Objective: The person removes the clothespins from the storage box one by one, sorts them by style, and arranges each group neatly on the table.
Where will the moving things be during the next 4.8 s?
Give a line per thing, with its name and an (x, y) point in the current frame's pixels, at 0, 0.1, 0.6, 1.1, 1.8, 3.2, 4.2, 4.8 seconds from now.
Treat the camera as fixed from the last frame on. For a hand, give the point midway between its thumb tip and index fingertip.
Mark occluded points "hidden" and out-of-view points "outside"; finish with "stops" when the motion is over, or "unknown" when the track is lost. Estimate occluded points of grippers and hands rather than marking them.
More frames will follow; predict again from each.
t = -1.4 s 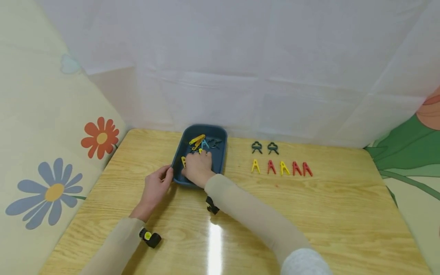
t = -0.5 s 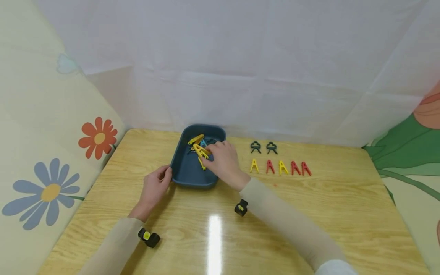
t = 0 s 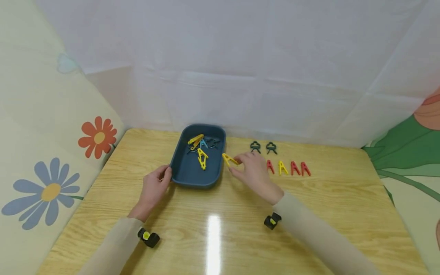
golden-yellow long clothespin: (230, 160) (236, 163) (253, 181) (256, 184) (254, 185) hidden hidden hidden
right hand: (217, 164) (223, 168) (240, 183) (242, 186) (240, 185) (199, 141) stops

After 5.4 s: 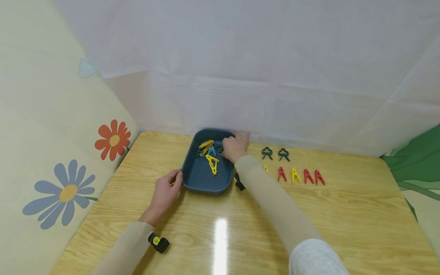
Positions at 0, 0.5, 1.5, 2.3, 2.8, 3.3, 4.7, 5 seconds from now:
dark green clover-shaped clothespin: (219, 147) (220, 147) (226, 141) (266, 143) (289, 146) (299, 152) (299, 156) (300, 156)
right hand: (209, 150) (210, 151) (217, 142) (255, 146) (278, 149) (286, 155) (285, 160) (281, 153)

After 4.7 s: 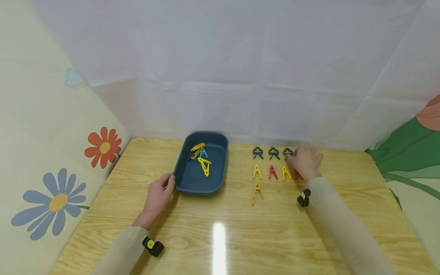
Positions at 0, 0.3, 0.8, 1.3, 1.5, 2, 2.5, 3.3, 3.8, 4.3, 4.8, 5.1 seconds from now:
right hand: (275, 159) (271, 152) (246, 146) (218, 148) (208, 150) (190, 157) (193, 164) (193, 167) (190, 168) (189, 167) (191, 164) (191, 162)

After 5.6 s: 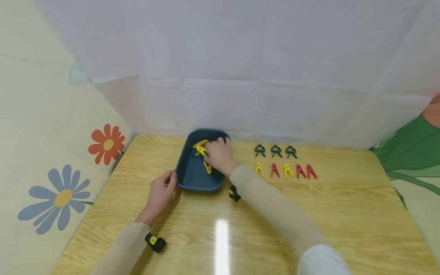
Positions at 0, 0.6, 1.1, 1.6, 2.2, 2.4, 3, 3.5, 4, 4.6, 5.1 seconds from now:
yellow A-shaped clothespin: (201, 150) (223, 146) (251, 150) (285, 161) (318, 168) (321, 169) stops
right hand: (193, 154) (212, 150) (238, 155) (272, 164) (303, 172) (306, 173) (309, 174) (308, 175) (310, 170) (284, 154) (252, 147)

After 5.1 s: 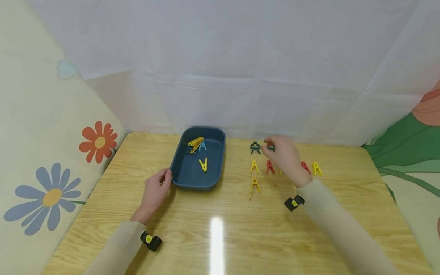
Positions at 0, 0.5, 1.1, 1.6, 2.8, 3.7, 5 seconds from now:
yellow A-shaped clothespin: (203, 164) (203, 164) (203, 164) (204, 167) (202, 161) (207, 150) (278, 148)
right hand: (248, 145) (218, 142) (189, 153) (190, 161) (186, 158) (193, 148) (268, 147)

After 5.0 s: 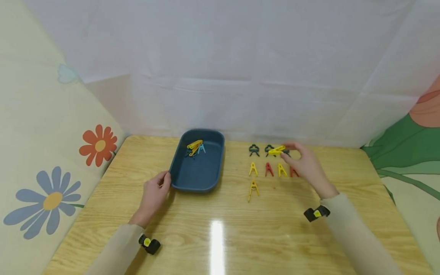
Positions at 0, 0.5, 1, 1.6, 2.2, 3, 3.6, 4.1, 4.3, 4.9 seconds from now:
yellow A-shaped clothespin: (277, 150) (313, 158) (329, 166) (330, 171) (327, 172) stops
right hand: (266, 149) (303, 157) (319, 164) (318, 174) (315, 176) (317, 171) (294, 156) (263, 146) (248, 142) (211, 134)

